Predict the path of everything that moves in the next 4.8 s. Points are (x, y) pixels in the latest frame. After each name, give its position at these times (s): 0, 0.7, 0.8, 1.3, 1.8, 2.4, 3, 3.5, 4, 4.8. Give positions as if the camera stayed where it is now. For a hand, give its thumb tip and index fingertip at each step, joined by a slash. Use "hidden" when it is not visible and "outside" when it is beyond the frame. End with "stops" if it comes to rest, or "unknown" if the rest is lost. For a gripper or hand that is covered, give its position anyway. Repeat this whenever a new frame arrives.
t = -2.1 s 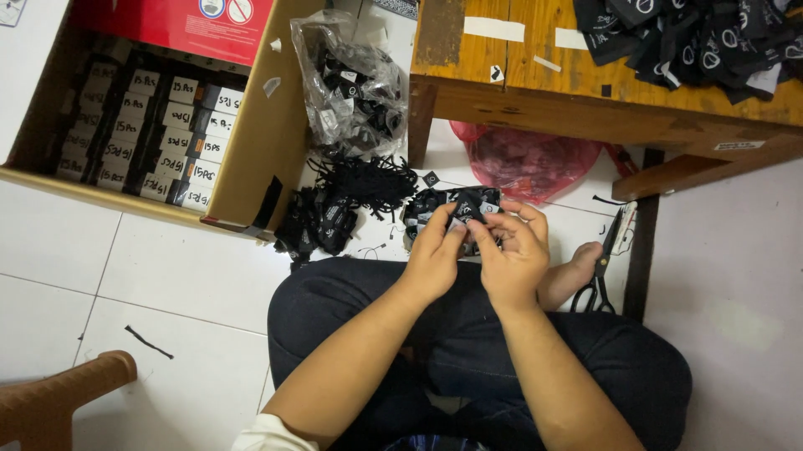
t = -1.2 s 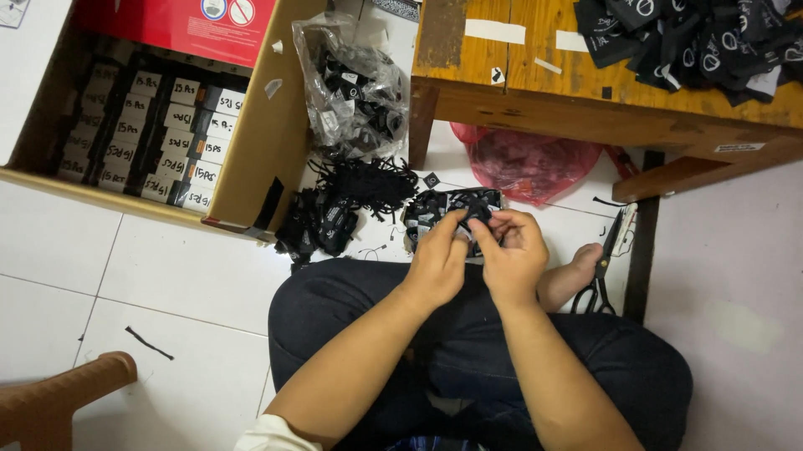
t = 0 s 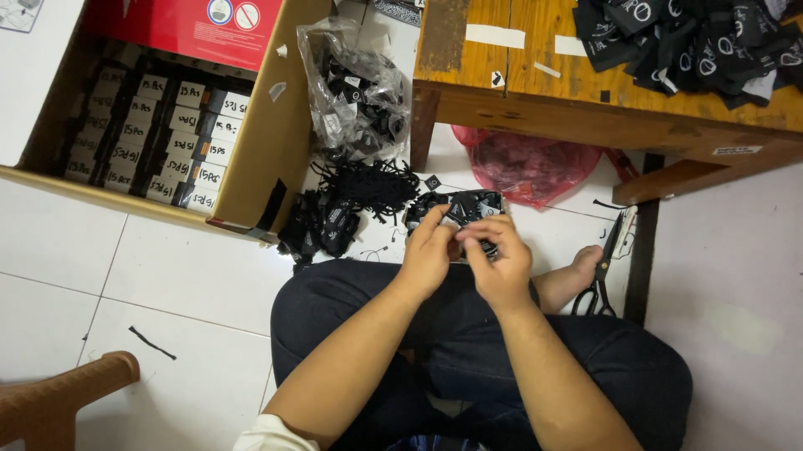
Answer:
left hand: (451, 229)/(465, 217) (441, 219)/(459, 212) (452, 230)/(464, 219) (465, 238)/(478, 221) (451, 232)/(463, 214) (460, 241)/(475, 217) (451, 238)/(467, 219) (458, 242)/(479, 224) (458, 242)/(483, 223) (450, 232)/(461, 214)
right hand: (466, 236)/(469, 231) (457, 242)/(454, 237) (462, 244)/(457, 241) (476, 219)/(493, 213) (457, 228)/(467, 223) (469, 222)/(483, 213) (463, 234)/(464, 237) (473, 221)/(489, 207) (474, 221)/(491, 217) (474, 226)/(483, 211)

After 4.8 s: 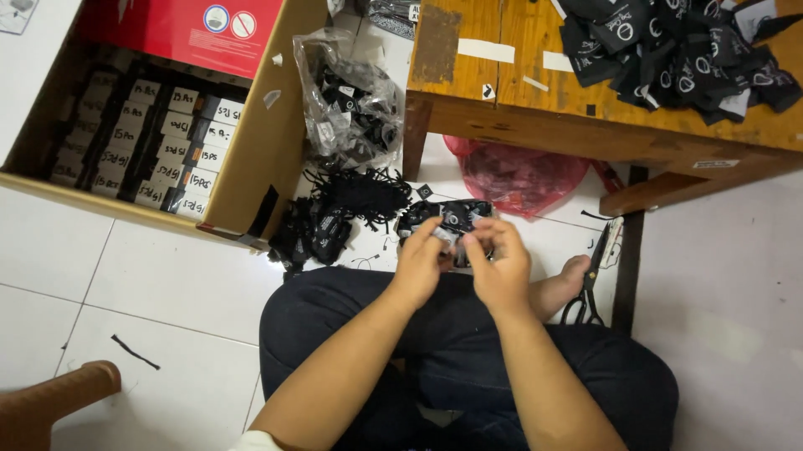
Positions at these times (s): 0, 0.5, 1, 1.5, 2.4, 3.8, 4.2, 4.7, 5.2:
stack of black fabric labels: (452, 227) (446, 239) (450, 234) (454, 232) (459, 237) (465, 244) stops
left hand: (443, 244)/(454, 226) (441, 239)/(461, 222) (425, 217)/(459, 219) (424, 214)/(460, 219) (435, 216)/(465, 222) (458, 245)/(470, 228) (453, 244)/(465, 231) (463, 256)/(465, 231) (469, 269)/(464, 212)
right hand: (466, 238)/(476, 223) (444, 252)/(449, 244) (437, 268)/(460, 211) (439, 269)/(466, 198) (475, 224)/(506, 192) (475, 248)/(475, 230) (479, 248)/(479, 231) stops

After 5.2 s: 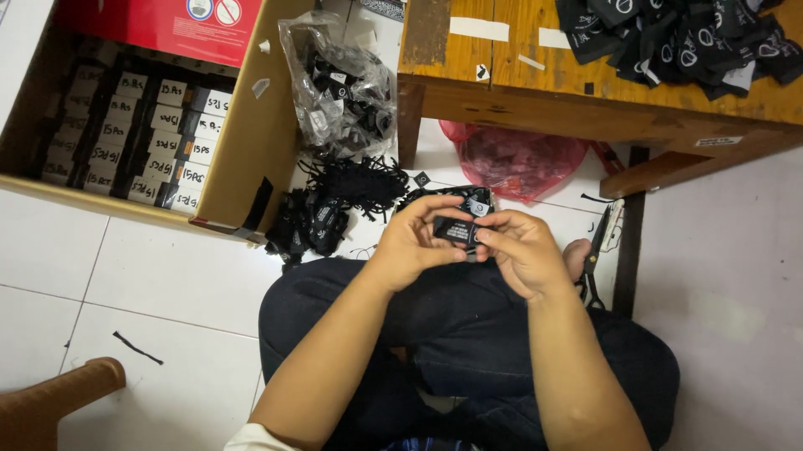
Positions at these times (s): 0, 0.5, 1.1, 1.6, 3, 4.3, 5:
stack of black fabric labels: (463, 233) (462, 244) (460, 255) (460, 261) (444, 226) (455, 238) (455, 242)
left hand: (465, 258)/(459, 199) (468, 257)/(470, 242) (456, 265)/(454, 249) (454, 272)/(452, 258) (458, 230)/(452, 213) (458, 243)/(456, 220) (464, 240)/(451, 237)
right hand: (481, 233)/(480, 220) (477, 239)/(475, 226) (454, 276)/(474, 257) (452, 274)/(461, 259) (448, 249)/(458, 237) (449, 267)/(449, 207) (450, 267)/(460, 236)

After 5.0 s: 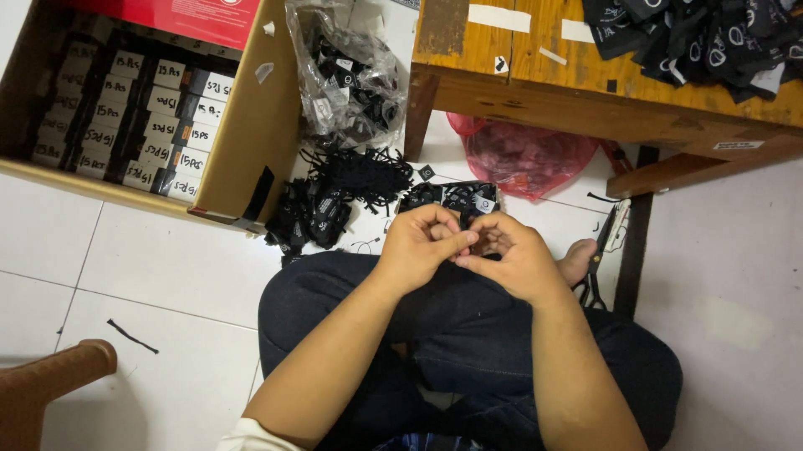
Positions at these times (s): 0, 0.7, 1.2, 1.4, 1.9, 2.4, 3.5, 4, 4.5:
stack of black fabric labels: (463, 238) (463, 229) (456, 229) (460, 234) (459, 235) (459, 237) (457, 231) (461, 226) (459, 220)
left hand: (473, 236)/(459, 233) (467, 231)/(451, 231) (448, 235)/(461, 198) (452, 232)/(468, 217) (448, 233)/(460, 222) (448, 243)/(458, 232) (441, 234)/(446, 218) (450, 227)/(452, 211) (450, 226)/(447, 211)
right hand: (457, 264)/(468, 232) (469, 238)/(473, 231) (462, 240)/(466, 220) (467, 240)/(467, 223) (473, 237)/(473, 221) (463, 253)/(469, 246) (461, 245)/(466, 241) (532, 356)/(545, 336) unknown

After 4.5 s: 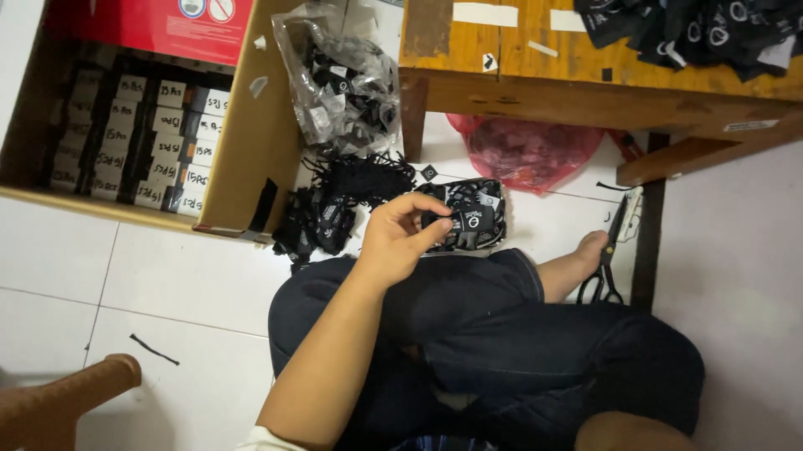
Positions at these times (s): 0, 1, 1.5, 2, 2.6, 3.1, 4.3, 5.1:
stack of black fabric labels: (459, 220) (467, 229) (468, 235) (459, 239) (468, 240) (476, 244) (474, 232) (468, 234)
left hand: (451, 227)/(446, 212) (447, 225)/(453, 213) (461, 236)/(466, 225) (454, 245)/(456, 239) (461, 265)/(469, 259) (467, 262)/(470, 249) (467, 241)/(469, 216) (453, 235)/(458, 218)

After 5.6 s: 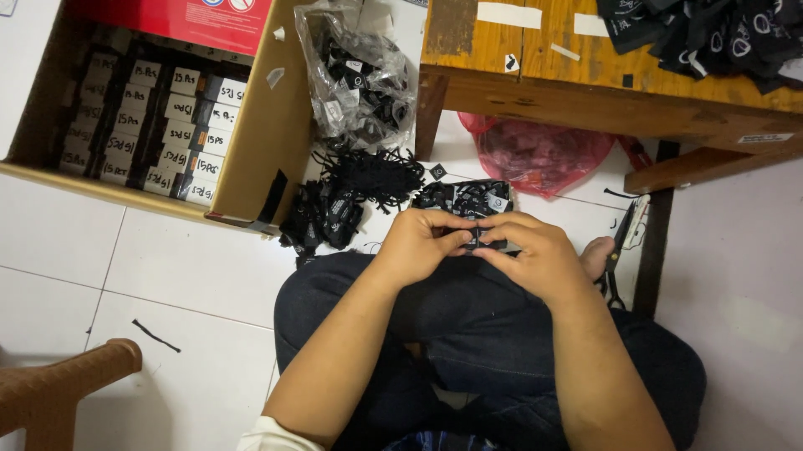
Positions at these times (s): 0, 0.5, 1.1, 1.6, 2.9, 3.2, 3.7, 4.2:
stack of black fabric labels: (476, 237) (476, 237) (473, 237) (471, 241) (479, 251) (477, 259) (479, 257) (483, 254)
left hand: (466, 238)/(470, 225) (464, 239)/(468, 225) (462, 239)/(467, 227) (461, 242)/(469, 233) (465, 268)/(477, 259) (465, 285)/(486, 271) (464, 285)/(487, 265) (465, 280)/(482, 258)
right hand: (479, 251)/(483, 242) (480, 250)/(485, 244) (476, 251)/(482, 242) (471, 251)/(479, 248) (489, 256)/(489, 226) (490, 260)/(489, 225) (494, 251)/(493, 217) (498, 246)/(499, 215)

